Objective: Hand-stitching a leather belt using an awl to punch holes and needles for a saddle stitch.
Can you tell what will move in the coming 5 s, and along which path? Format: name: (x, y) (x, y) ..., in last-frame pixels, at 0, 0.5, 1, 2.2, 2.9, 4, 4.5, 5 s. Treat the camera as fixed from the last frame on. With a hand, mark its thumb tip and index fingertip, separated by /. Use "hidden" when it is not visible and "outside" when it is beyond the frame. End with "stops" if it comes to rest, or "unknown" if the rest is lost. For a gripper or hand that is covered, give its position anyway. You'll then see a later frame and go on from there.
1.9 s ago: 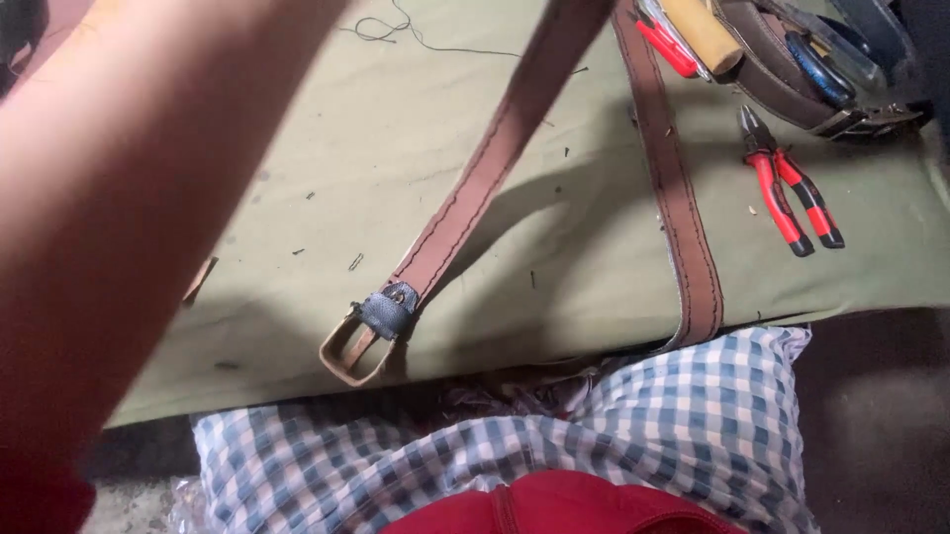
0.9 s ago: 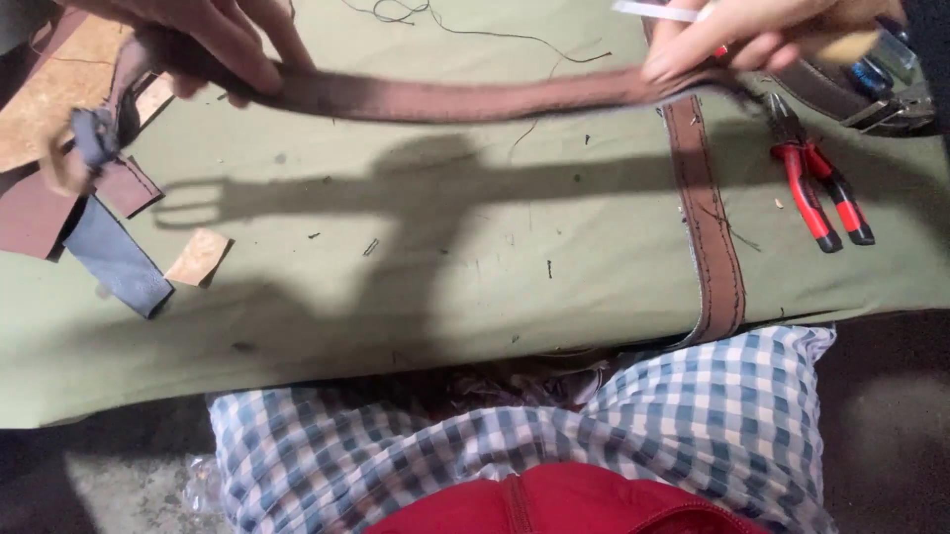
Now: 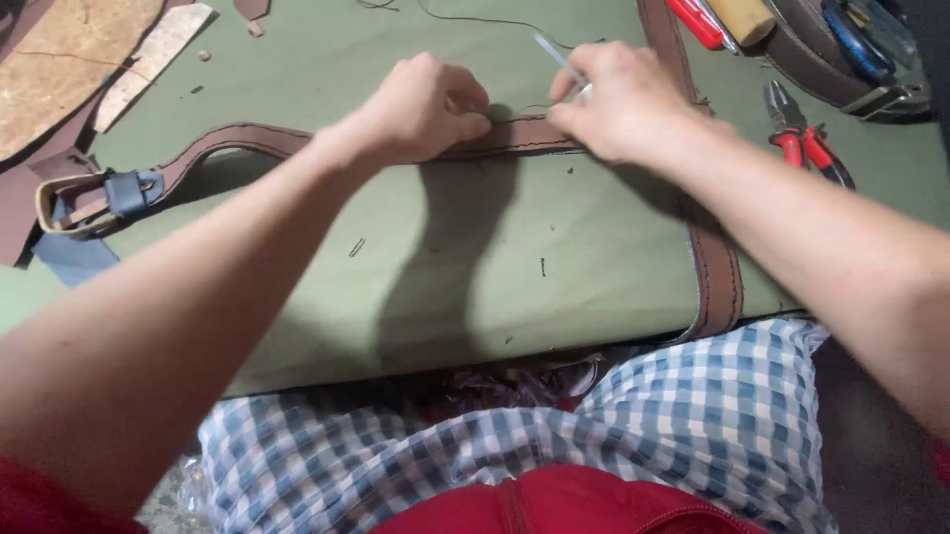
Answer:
brown leather belt with buckle: (416, 148) (341, 152) (369, 149) (337, 147) (377, 154) (353, 146) (410, 155) (405, 154)
awl with pale wooden handle: (582, 89) (569, 120) (577, 108) (582, 136) (592, 128) (611, 88) (602, 213) (595, 206)
left hand: (477, 126)/(478, 112) (479, 130)/(481, 122) (478, 136)/(487, 130) (501, 121)/(501, 133) (505, 146)/(500, 130) (512, 111)/(506, 121) stops
right hand: (562, 118)/(564, 105) (541, 135)/(541, 113) (546, 135)/(545, 119) (560, 134)/(565, 128) (570, 128)/(574, 118) (555, 103)/(574, 51) (567, 149)/(560, 63) (557, 145)/(554, 66)

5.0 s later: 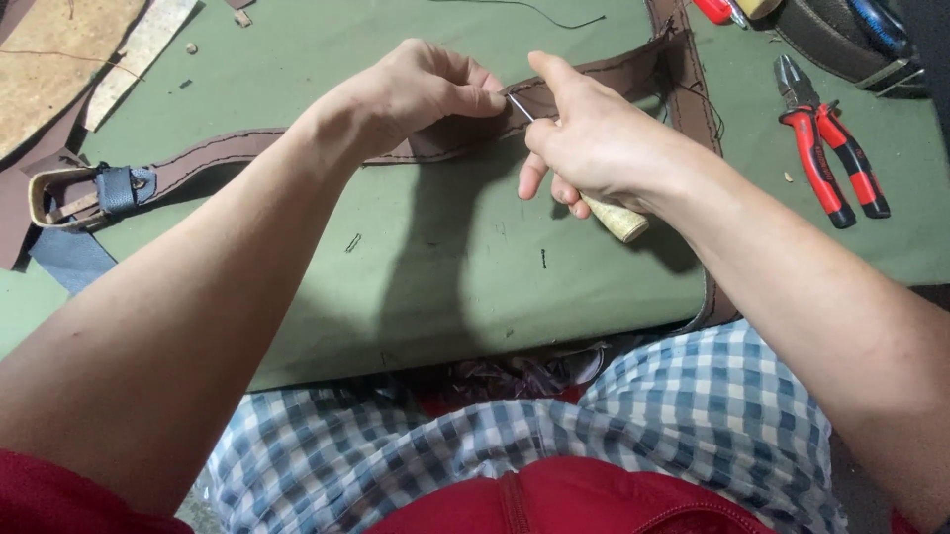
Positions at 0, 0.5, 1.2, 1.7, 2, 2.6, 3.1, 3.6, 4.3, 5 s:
brown leather belt with buckle: (393, 150) (397, 151) (330, 148) (361, 150) (372, 156) (371, 165) (371, 163) (370, 160) (344, 163) (333, 167)
awl with pale wooden handle: (591, 200) (589, 199) (588, 201) (598, 219) (543, 155) (546, 156) (552, 164) (550, 153) (568, 192) (570, 177)
left hand: (507, 103)/(493, 107) (501, 106)/(496, 109) (503, 113)/(500, 114) (503, 124)/(505, 125) (496, 132)/(503, 124) (493, 112)/(499, 120) (485, 117)/(493, 113) (497, 108)/(502, 89) (497, 108)/(499, 123) (487, 121)/(496, 129)
right hand: (549, 138)/(545, 52) (549, 144)/(545, 57) (544, 147)/(546, 68) (546, 154)/(540, 78) (555, 169)/(528, 95) (549, 169)/(532, 104) (546, 163)/(535, 97) (544, 154)/(534, 86) (534, 138)/(514, 123) (533, 141)/(516, 123)

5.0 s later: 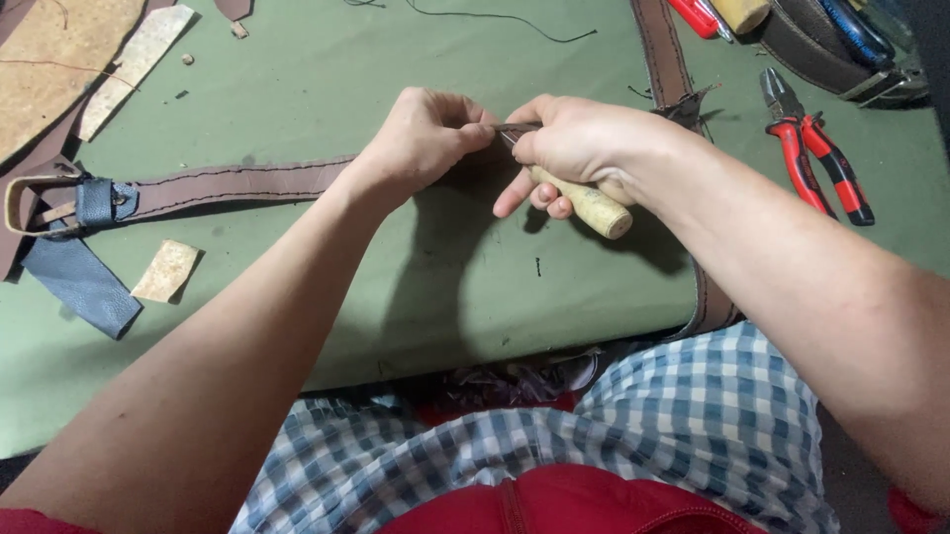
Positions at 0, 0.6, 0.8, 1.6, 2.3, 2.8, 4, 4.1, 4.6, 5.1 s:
brown leather belt with buckle: (330, 178) (330, 180) (331, 179) (355, 177) (355, 179) (357, 177) (354, 177) (355, 177) (353, 179) (360, 191)
awl with pale wooden handle: (564, 187) (559, 189) (557, 188) (576, 176) (572, 197) (576, 188) (563, 182) (561, 188) (561, 194) (546, 214)
left hand: (482, 132)/(491, 141) (487, 136)/(493, 141) (485, 137)/(492, 141) (480, 142)/(501, 142) (486, 140)/(498, 137) (491, 133)/(496, 127) (490, 137)/(493, 133) (490, 136)/(493, 131) (480, 128)/(485, 121) (480, 138)/(483, 132)
right hand: (528, 153)/(510, 135) (527, 159)/(510, 130) (526, 160)/(509, 131) (522, 152)/(500, 138) (521, 154)/(511, 145) (519, 150)/(513, 145) (514, 140)/(511, 144) (515, 147)/(511, 142) (509, 141)/(506, 126) (504, 147)/(503, 134)

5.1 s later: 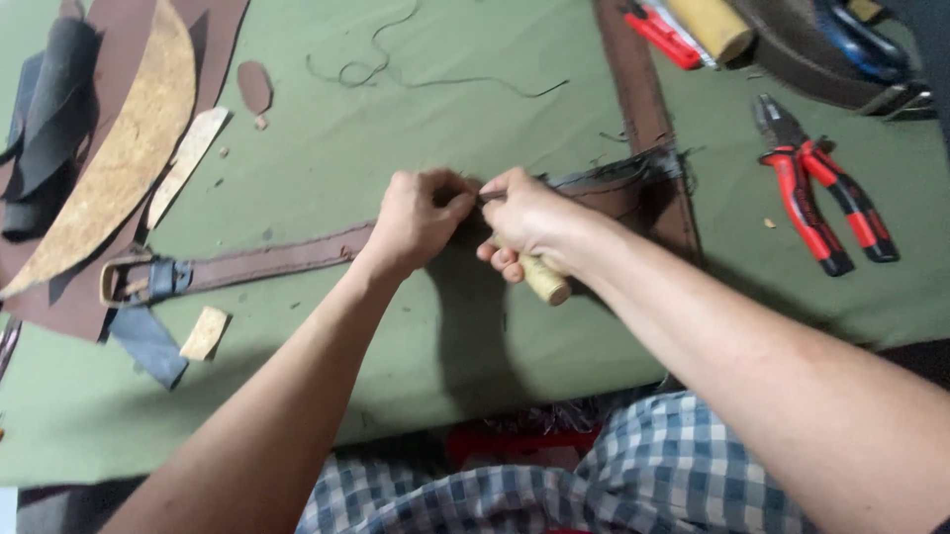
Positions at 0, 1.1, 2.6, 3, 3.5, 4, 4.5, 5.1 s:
brown leather belt with buckle: (356, 245) (364, 226) (368, 226) (358, 226) (359, 224) (361, 225) (356, 225) (344, 227)
awl with pale wooden handle: (531, 267) (560, 245) (543, 269) (523, 216) (542, 207) (511, 208) (511, 208) (514, 232)
left hand: (470, 198)/(473, 192) (490, 192)/(498, 187) (484, 193)/(490, 183) (486, 184)/(497, 172) (482, 184)/(500, 171) (477, 181)/(498, 169) (474, 177)/(493, 165) (473, 181)/(493, 159)
right hand: (492, 206)/(492, 193) (516, 201)/(514, 185) (498, 223)/(516, 172) (525, 224)/(531, 213) (524, 192)/(501, 205) (510, 208)/(510, 212) (500, 206)/(502, 209) (492, 220)/(512, 201)

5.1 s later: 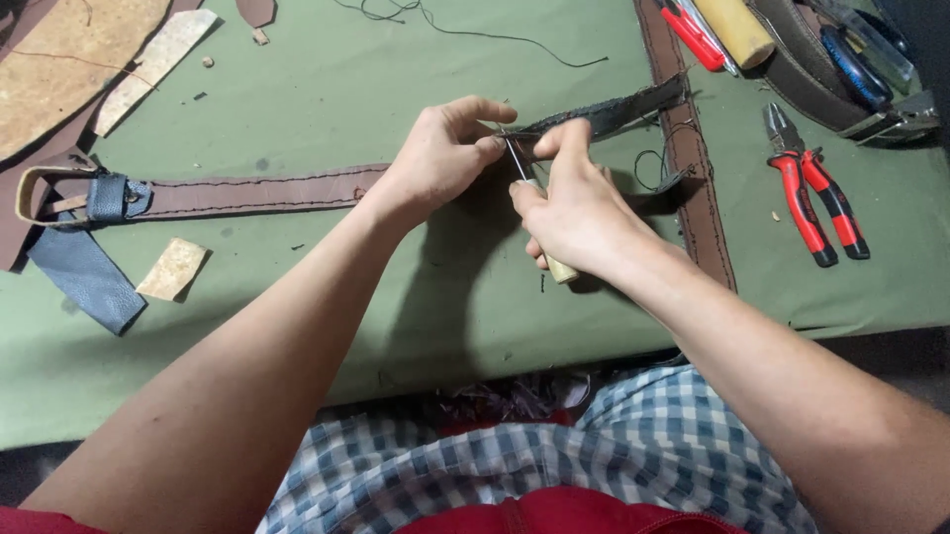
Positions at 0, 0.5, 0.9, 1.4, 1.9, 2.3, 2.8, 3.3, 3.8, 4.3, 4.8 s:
awl with pale wooden handle: (536, 200) (538, 230) (539, 234) (539, 234) (539, 235) (538, 240) (530, 235) (543, 222) stops
right hand: (517, 184)/(538, 165) (514, 185)/(531, 106) (520, 189)/(527, 114) (520, 188)/(526, 115) (519, 189)/(525, 118) (518, 192)/(527, 119) (512, 180)/(545, 109) (569, 152)/(576, 130) (592, 133)/(605, 118) (632, 93)/(641, 84) (664, 130)/(667, 120)

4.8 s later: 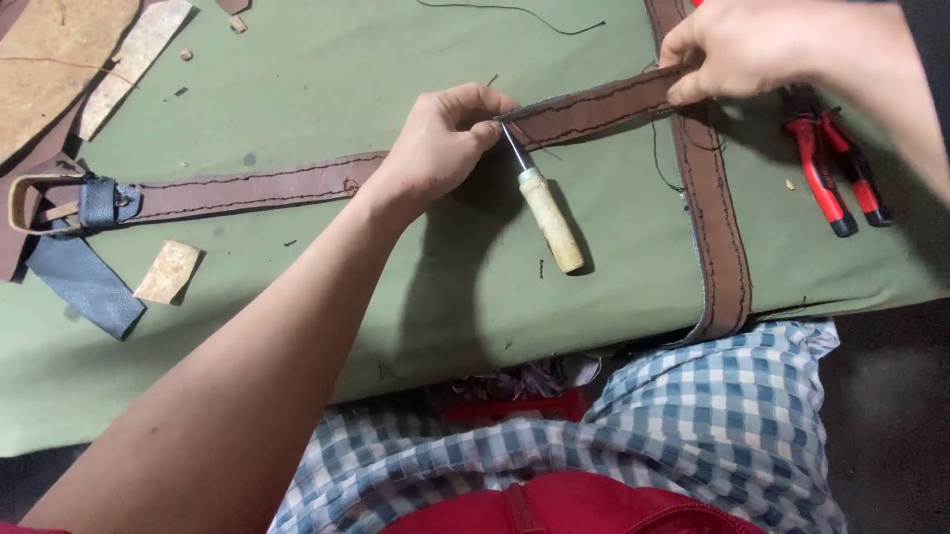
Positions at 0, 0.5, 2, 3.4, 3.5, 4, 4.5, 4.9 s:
brown leather belt with buckle: (353, 175) (346, 179) (351, 180) (381, 175) (382, 174) (364, 176) stops
awl with pale wooden handle: (543, 208) (544, 226) (517, 157) (536, 174) (535, 171) (543, 180) (525, 166) (524, 159)
left hand: (488, 125)/(515, 119) (473, 140)/(496, 91) (486, 134)/(491, 88) (480, 115)/(498, 121) (484, 116)/(502, 119) (501, 133)/(497, 136) stops
right hand: (667, 101)/(671, 89) (511, 173)/(530, 128) (508, 154)/(505, 103) (542, 182)/(522, 112) (539, 179)/(524, 106) (520, 188)/(553, 126) (526, 159)/(530, 142) (530, 160)/(527, 89)

